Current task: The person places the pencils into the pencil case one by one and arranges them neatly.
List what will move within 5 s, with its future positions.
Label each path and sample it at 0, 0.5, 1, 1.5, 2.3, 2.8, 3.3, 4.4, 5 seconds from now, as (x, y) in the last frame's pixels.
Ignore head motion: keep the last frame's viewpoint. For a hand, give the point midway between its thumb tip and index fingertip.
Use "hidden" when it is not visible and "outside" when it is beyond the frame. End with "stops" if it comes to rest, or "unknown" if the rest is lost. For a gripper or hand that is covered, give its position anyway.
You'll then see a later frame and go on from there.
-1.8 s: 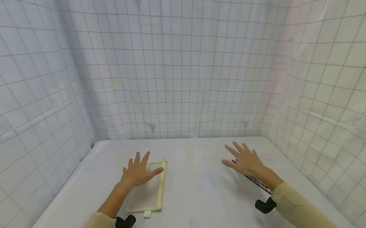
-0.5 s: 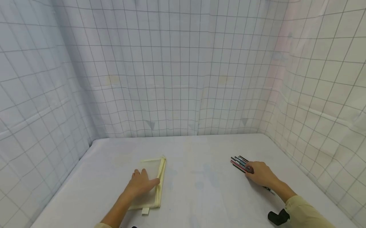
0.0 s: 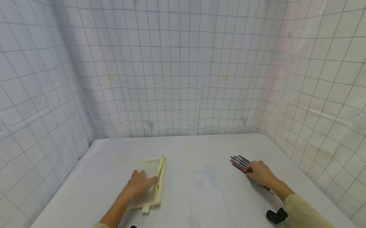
black striped pencil: hidden (249, 174) (236, 170) (215, 168) (184, 174) (170, 179) (161, 179) (154, 178) (154, 178)
right hand: (240, 174) (239, 173) (225, 164) (206, 162) (174, 168) (162, 172) (155, 168) (154, 168) (168, 164)

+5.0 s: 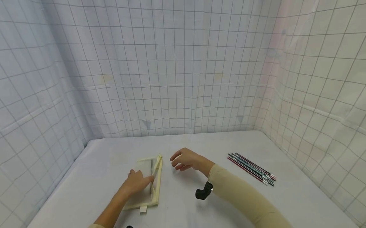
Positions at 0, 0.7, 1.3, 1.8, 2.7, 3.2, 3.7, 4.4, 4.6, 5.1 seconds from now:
red pencil: (247, 171) (247, 171) (247, 171) (247, 171) (247, 171) (246, 171) (245, 168) (230, 164) (224, 165) (215, 165)
right hand: (166, 163) (183, 159) (200, 155) (214, 157) (234, 166) (234, 167) (232, 165) (218, 159) (213, 158) (204, 159)

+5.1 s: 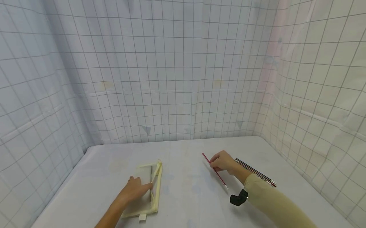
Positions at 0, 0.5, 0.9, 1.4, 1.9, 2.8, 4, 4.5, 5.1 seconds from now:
red pencil: (215, 170) (197, 174) (183, 181) (170, 185) (158, 186) (147, 184) stops
right hand: (204, 164) (187, 168) (173, 175) (161, 178) (150, 176) (150, 174) (169, 169) (180, 167) (193, 164)

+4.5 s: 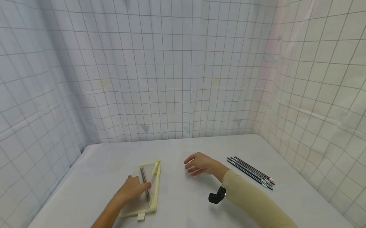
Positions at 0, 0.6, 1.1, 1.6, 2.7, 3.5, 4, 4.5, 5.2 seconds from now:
black striped pencil: hidden hidden hidden hidden (246, 174) (237, 169) (227, 170) (207, 175) (179, 182)
right hand: (179, 166) (192, 163) (207, 160) (221, 159) (230, 168) (221, 160) (212, 160) (195, 163) (170, 169)

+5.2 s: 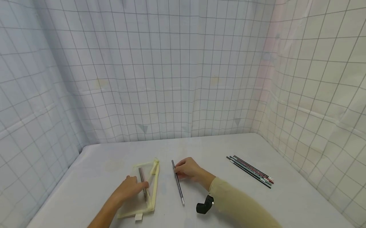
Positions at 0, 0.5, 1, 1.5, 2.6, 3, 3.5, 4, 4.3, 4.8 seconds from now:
black striped pencil: (178, 182) (163, 186) (156, 188) (153, 185) (145, 185) stops
right hand: (169, 169) (154, 174) (149, 172) (147, 172) (143, 183) (148, 178) (156, 174) (165, 170) (174, 167) (189, 162)

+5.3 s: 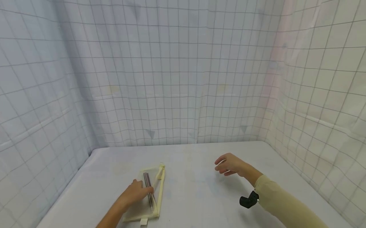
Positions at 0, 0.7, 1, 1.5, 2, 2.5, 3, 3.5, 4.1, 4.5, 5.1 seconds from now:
dark navy pencil: hidden hidden hidden (258, 183) (252, 180) (238, 180) (216, 180) (196, 185) (176, 191) (165, 192) (157, 192)
right hand: (210, 167) (233, 172) (243, 175) (243, 176) (238, 174) (226, 170) (206, 170) (186, 175) (165, 182) (155, 182) (149, 182)

